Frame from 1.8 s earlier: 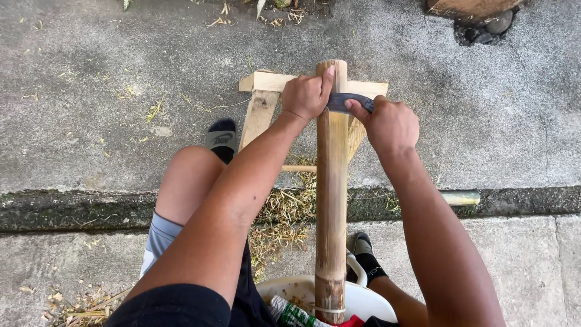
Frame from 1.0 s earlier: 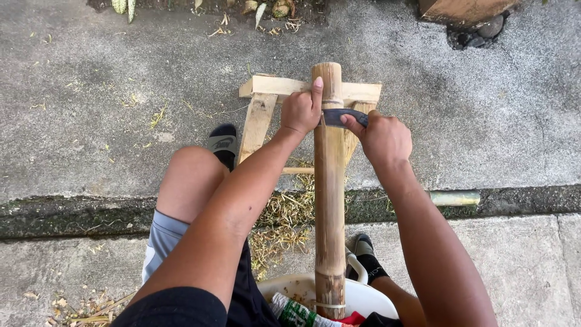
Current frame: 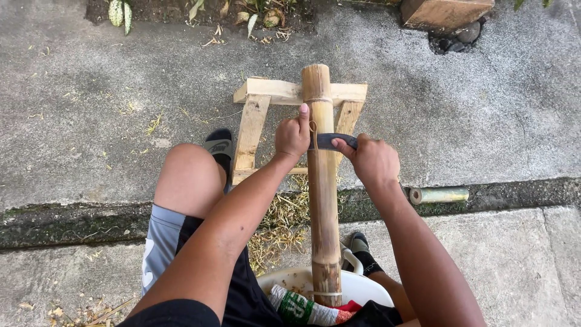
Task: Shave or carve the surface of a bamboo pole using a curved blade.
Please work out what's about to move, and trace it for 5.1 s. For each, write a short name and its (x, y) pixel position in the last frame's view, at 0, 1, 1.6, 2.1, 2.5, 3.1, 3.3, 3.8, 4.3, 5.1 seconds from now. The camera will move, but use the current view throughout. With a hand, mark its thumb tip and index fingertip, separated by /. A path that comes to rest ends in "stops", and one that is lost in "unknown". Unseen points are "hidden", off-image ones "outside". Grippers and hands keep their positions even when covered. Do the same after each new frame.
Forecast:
curved blade knife: (347, 143) (354, 205) (354, 250) (351, 223) (348, 135) (350, 162) (351, 177) (352, 228) (354, 262) (411, 223)
left hand: (306, 108)/(306, 135) (317, 171)/(313, 196) (313, 212)/(313, 238) (311, 184)/(312, 208) (311, 93)/(310, 109) (318, 120)/(308, 124) (318, 138)/(305, 131) (320, 191)/(303, 175) (327, 237)/(310, 214) (274, 233)/(272, 226)
right hand: (333, 144)/(362, 156) (341, 208)/(369, 217) (342, 254)/(370, 263) (344, 226)/(367, 239) (337, 136)/(365, 151) (339, 164)/(365, 177) (339, 182)/(366, 192) (343, 229)/(366, 237) (347, 265)/(370, 270) (411, 233)/(420, 244)

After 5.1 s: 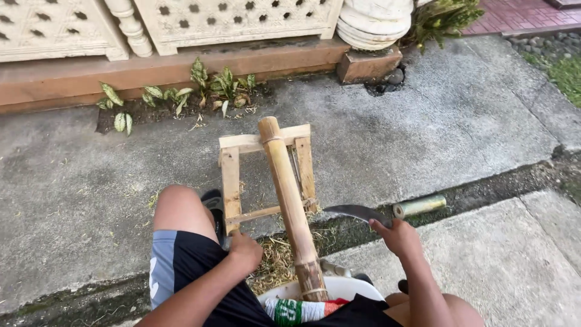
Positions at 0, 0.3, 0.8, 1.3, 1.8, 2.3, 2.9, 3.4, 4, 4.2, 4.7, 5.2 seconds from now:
curved blade knife: (370, 215) (375, 209) (369, 205) (368, 199) (361, 192) (350, 206) (351, 207) (350, 207) (348, 208) (350, 209) (348, 215) (351, 215)
long bamboo pole: (291, 209) (292, 209) (289, 204) (289, 201) (286, 202) (284, 200) (284, 202) (284, 203) (284, 203) (284, 202) (290, 205) (293, 207)
left hand: (251, 255)/(250, 252) (297, 217)/(274, 193) (309, 240)/(282, 209) (312, 234)/(281, 202) (305, 235)/(276, 205) (294, 240)/(293, 248) (292, 243)/(292, 262) (291, 242)/(290, 264) (292, 242)/(287, 265) (291, 242)/(289, 264) (294, 248)/(292, 263) (298, 246)/(296, 245)
right hand: (370, 222)/(387, 234) (371, 215)/(386, 227) (365, 211)/(378, 224) (365, 204)/(377, 219) (362, 196)/(366, 212) (347, 211)/(361, 223) (348, 211)/(361, 225) (347, 212)/(362, 226) (346, 212)/(360, 224) (347, 213)/(361, 224) (347, 219)/(361, 228) (350, 220)/(366, 229)

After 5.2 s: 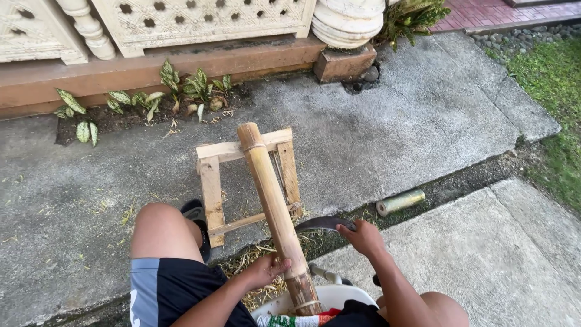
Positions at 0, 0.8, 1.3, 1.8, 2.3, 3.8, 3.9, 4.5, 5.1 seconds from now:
curved blade knife: (338, 223) (346, 213) (356, 211) (324, 190) (333, 183) (335, 186) (329, 191) (321, 184) (325, 189)
long bamboo pole: (279, 219) (274, 220) (277, 227) (269, 228) (276, 221) (267, 221) (268, 227) (267, 229) (251, 216)
left hand: (287, 260)/(284, 259) (280, 214)/(292, 222) (286, 217)/(294, 225) (284, 223)/(283, 235) (276, 204)/(289, 212) (284, 220)/(285, 223) (282, 219)/(281, 225) (278, 220)/(278, 224) (313, 264)/(297, 240)
right hand: (337, 229)/(354, 237) (345, 216)/(363, 225) (356, 216)/(375, 235) (322, 197)/(344, 212) (334, 188)/(352, 205) (336, 192)/(356, 211) (325, 196)/(353, 212) (321, 190)/(340, 207) (324, 194)/(344, 207)

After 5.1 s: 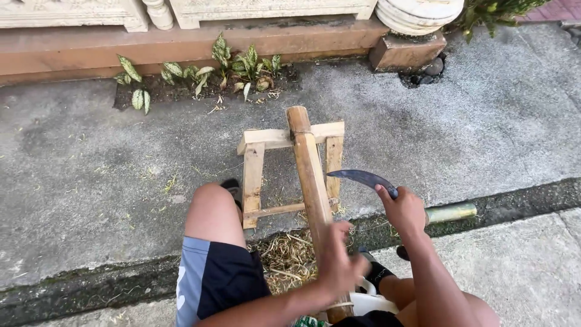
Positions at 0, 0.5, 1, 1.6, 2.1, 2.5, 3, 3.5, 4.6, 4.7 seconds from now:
curved blade knife: (378, 183) (372, 181) (373, 181) (368, 178) (367, 179) (366, 180) stops
left hand: (359, 258)/(345, 231) outside outside (317, 238)/(311, 242) (300, 229)/(296, 230) (302, 229)/(294, 233) (297, 218)/(295, 223) (293, 212)/(295, 213) stops

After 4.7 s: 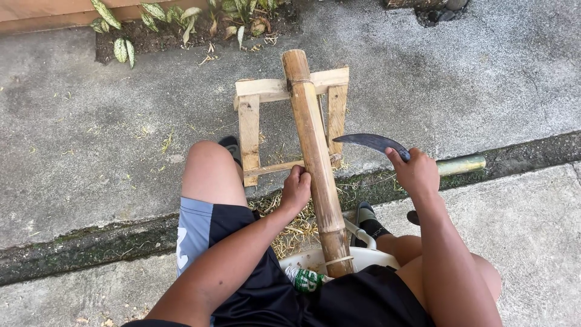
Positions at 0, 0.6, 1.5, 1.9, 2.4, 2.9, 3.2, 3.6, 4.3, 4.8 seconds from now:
curved blade knife: (386, 145) (386, 145) (396, 147) (408, 107) (402, 130) (393, 91) (340, 82) (339, 86) (340, 83) (342, 81)
long bamboo pole: (318, 163) (318, 163) (330, 162) (326, 161) (331, 169) (329, 173) (328, 164) (322, 167) stops
left hand: (306, 175)/(308, 176) (312, 171)/(311, 174) (348, 204)/(344, 200) (344, 189)/(343, 187) (344, 191)/(343, 188) (345, 203)/(341, 198) (346, 205)/(342, 199) (323, 167)/(299, 163) (309, 60)/(298, 85) (305, 60)/(299, 86)
right hand: (386, 151)/(406, 171) (386, 150)/(404, 171) (397, 151)/(414, 170) (405, 115)/(428, 134) (404, 140)/(420, 162) (392, 100)/(415, 123) (337, 90)/(366, 105) (338, 90)/(363, 104) (336, 92)/(362, 98) (338, 89)/(361, 96)

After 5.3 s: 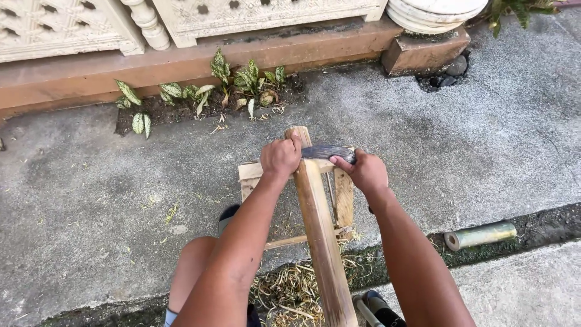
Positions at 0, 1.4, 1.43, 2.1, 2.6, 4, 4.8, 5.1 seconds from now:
curved blade knife: (335, 153) (335, 164) (335, 165) (340, 184) (343, 204) (355, 285) (359, 288) (347, 249)
left hand: (296, 134)/(292, 158) (292, 146)/(291, 174) (292, 147)/(291, 174) (296, 165)/(295, 187) (299, 188)/(296, 213) (308, 262)/(304, 285) (308, 262)/(303, 287) (302, 210)/(295, 236)
right hand: (331, 162)/(355, 168) (330, 173)/(352, 178) (330, 174)/(352, 179) (335, 193)/(358, 198) (337, 217)/(363, 221) (352, 295)/(374, 294) (360, 302)/(376, 303) (355, 272)/(361, 273)

